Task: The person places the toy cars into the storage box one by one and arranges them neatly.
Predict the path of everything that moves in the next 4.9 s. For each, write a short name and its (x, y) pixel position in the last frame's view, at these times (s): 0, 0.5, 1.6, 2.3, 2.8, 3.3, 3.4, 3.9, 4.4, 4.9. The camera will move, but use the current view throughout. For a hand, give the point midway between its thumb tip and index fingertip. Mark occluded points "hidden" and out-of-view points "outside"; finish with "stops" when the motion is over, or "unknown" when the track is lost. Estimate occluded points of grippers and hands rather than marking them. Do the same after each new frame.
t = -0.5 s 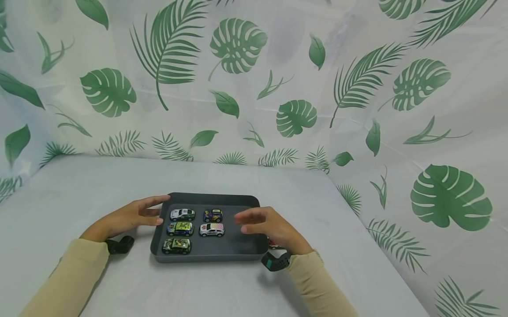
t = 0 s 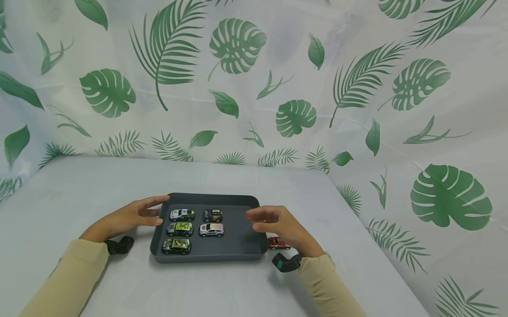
red and orange toy car: (279, 243) (279, 243) (279, 243) (278, 242) (278, 236) (278, 234) (277, 233) (272, 232) (260, 232) (247, 234)
right hand: (258, 220) (268, 223) (288, 238) (287, 241) (288, 236) (287, 232) (287, 232) (281, 231) (270, 232) (258, 234)

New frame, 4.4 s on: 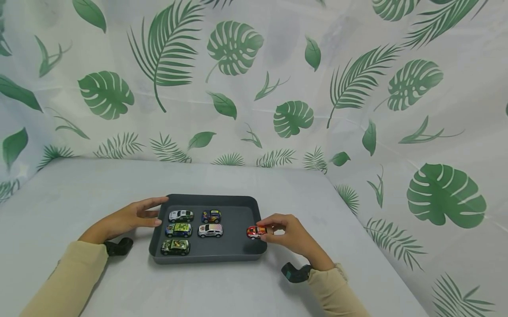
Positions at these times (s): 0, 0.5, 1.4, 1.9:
red and orange toy car: (258, 232) (245, 234) (226, 238) (219, 241)
right hand: (268, 232) (256, 234) (235, 237) (228, 240)

